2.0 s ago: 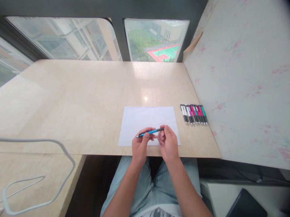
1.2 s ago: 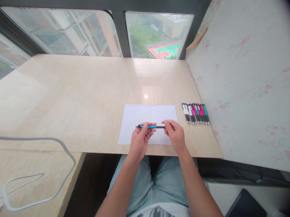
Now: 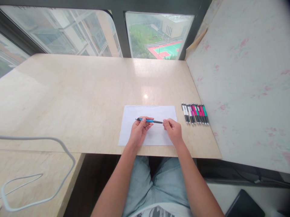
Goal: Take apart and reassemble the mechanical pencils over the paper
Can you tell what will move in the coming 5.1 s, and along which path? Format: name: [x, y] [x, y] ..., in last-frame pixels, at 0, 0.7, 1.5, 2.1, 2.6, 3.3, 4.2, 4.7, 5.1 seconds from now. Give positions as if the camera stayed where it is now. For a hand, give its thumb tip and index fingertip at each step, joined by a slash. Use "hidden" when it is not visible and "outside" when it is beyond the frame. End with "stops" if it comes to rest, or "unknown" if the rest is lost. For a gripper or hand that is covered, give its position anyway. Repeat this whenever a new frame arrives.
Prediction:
blue pen barrel with black clip: [145, 120] [145, 120] [145, 120] [146, 120] [145, 119] [145, 119] [142, 118] [136, 117] [138, 118]
black pen grip with silver tip: [158, 122] [159, 121] [160, 121] [160, 120] [159, 121] [161, 120] [165, 118] stops
thin dark pen refill: hidden hidden hidden hidden hidden hidden [156, 118] [149, 114] [152, 115]
left hand: [146, 118]/[148, 119] [147, 118]/[149, 119] [148, 119]/[150, 119] [148, 119]/[150, 119] [148, 119]/[150, 118] [148, 119]/[149, 118] [142, 117]/[144, 118] [136, 116]/[138, 116] [138, 116]/[140, 116]
right hand: [165, 121]/[165, 128] [164, 122]/[163, 122] [165, 122]/[163, 125] [165, 121]/[164, 123] [164, 122]/[162, 120] [167, 121]/[165, 121] [175, 119]/[174, 118] [175, 120]/[176, 119] [174, 123]/[175, 125]

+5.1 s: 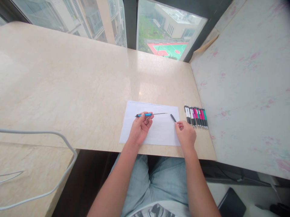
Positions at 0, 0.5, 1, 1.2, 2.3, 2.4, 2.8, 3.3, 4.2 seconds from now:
blue pen barrel with black clip: [144, 115] [145, 115] [144, 115] [145, 116] [148, 117] stops
black pen grip with silver tip: [174, 118] [171, 117] [169, 113] stops
thin dark pen refill: [159, 113] [160, 114] [160, 114] [160, 115] [163, 119] stops
left hand: [144, 114]/[146, 114] [145, 114]/[147, 114] [145, 114]/[147, 114] [145, 114]/[147, 114] [151, 117]/[152, 117] [152, 117]/[152, 117] stops
right hand: [177, 123]/[177, 125] [172, 123]/[173, 127] [170, 118]/[172, 119] [170, 119]/[172, 119] [168, 121]/[168, 121] [168, 122]/[167, 122] [167, 123]/[167, 122] [168, 122]/[167, 122] [167, 122]/[166, 124]

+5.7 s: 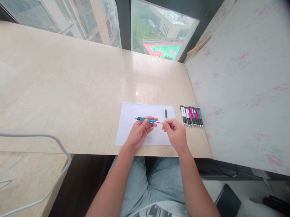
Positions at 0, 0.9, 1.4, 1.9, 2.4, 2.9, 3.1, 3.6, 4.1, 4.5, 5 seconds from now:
blue pen barrel with black clip: [145, 120] [141, 118] [139, 118] [139, 117] [145, 120] [133, 116] [134, 116] [135, 117] [136, 117] [137, 117] [139, 117]
thin dark pen refill: [160, 123] [157, 120] [155, 117] [154, 117] [159, 123] [154, 123] [152, 122] [159, 118] [160, 118] stops
small metal spring: hidden [166, 122] [162, 117] [159, 114] [154, 117] [154, 117] [154, 117] hidden hidden hidden hidden
left hand: [148, 119]/[153, 118] [144, 117]/[147, 118] [143, 116]/[145, 116] [143, 115]/[145, 116] [149, 119]/[152, 120] [134, 114]/[138, 114] [135, 114]/[139, 114] [136, 114]/[140, 115] [138, 114]/[142, 115] [139, 115]/[143, 115] [142, 116]/[145, 116]
right hand: [164, 123]/[163, 127] [170, 120]/[168, 126] [165, 116]/[164, 117] [163, 116]/[162, 116] [163, 124]/[158, 125] [161, 127]/[160, 129] [156, 127]/[157, 130] [160, 123]/[161, 126] [162, 123]/[162, 127] [164, 123]/[164, 127] [161, 124]/[157, 124]

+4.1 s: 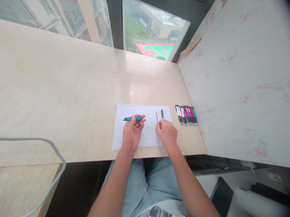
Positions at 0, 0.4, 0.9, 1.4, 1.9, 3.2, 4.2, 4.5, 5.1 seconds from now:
blue pen barrel with black clip: [133, 119] [134, 119] [136, 119] [140, 120] [141, 121] [138, 121] [141, 121] [150, 122] [148, 118]
small white plastic pen insert: hidden hidden [146, 120] hidden hidden [155, 117] stops
left hand: [135, 116]/[139, 116] [136, 116]/[140, 117] [138, 117]/[142, 117] [145, 120]/[145, 118] [147, 122]/[145, 119] [142, 120]/[143, 119] [144, 121]/[139, 113] [154, 125]/[148, 114] [151, 120]/[148, 120]
right hand: [159, 123]/[159, 127] [161, 124]/[161, 127] [158, 125]/[155, 125] [155, 122]/[152, 121] [149, 128]/[148, 123] [155, 118]/[154, 117] [163, 130]/[160, 130] [161, 126]/[155, 124] [168, 130]/[167, 124]

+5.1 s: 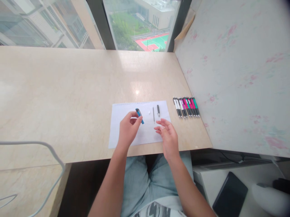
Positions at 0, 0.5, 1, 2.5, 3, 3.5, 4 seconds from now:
blue pen barrel with black clip: [140, 116] [143, 111] [143, 114] [143, 114] [143, 114] [144, 110] [137, 117]
left hand: [142, 118]/[140, 118] [146, 114]/[142, 112] [144, 136]/[144, 140] [147, 144]/[146, 150] [136, 117]/[135, 113] [142, 113]/[142, 109] [137, 112]/[138, 111]
right hand: [162, 127]/[161, 120] [169, 127]/[169, 123] [160, 135]/[164, 147] [156, 137]/[159, 148] [161, 120]/[164, 129] stops

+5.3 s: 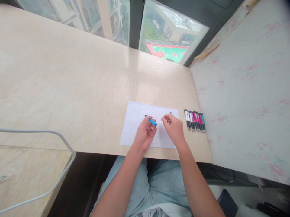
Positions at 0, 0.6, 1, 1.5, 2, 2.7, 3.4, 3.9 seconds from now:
blue pen barrel with black clip: [151, 121] [156, 121] [157, 122] [157, 122] [154, 120] [155, 120] [160, 123] [157, 122]
thin dark pen refill: [166, 120] [166, 120] [166, 120] [166, 120] [166, 120] [166, 123] [173, 130] [171, 129]
small white plastic pen insert: [162, 119] [165, 127] [167, 125] hidden hidden hidden hidden hidden
left hand: [148, 117]/[150, 118] [157, 121]/[155, 119] [158, 122]/[157, 119] [158, 122]/[158, 119] [154, 119]/[155, 119] [156, 120]/[157, 119] [161, 123]/[161, 122] [157, 122]/[159, 121]
right hand: [163, 119]/[162, 120] [167, 127]/[165, 125] [169, 127]/[166, 126] [168, 127]/[165, 126] [171, 128]/[170, 127] [169, 129]/[166, 129] [179, 134]/[178, 130] [171, 131]/[171, 130]

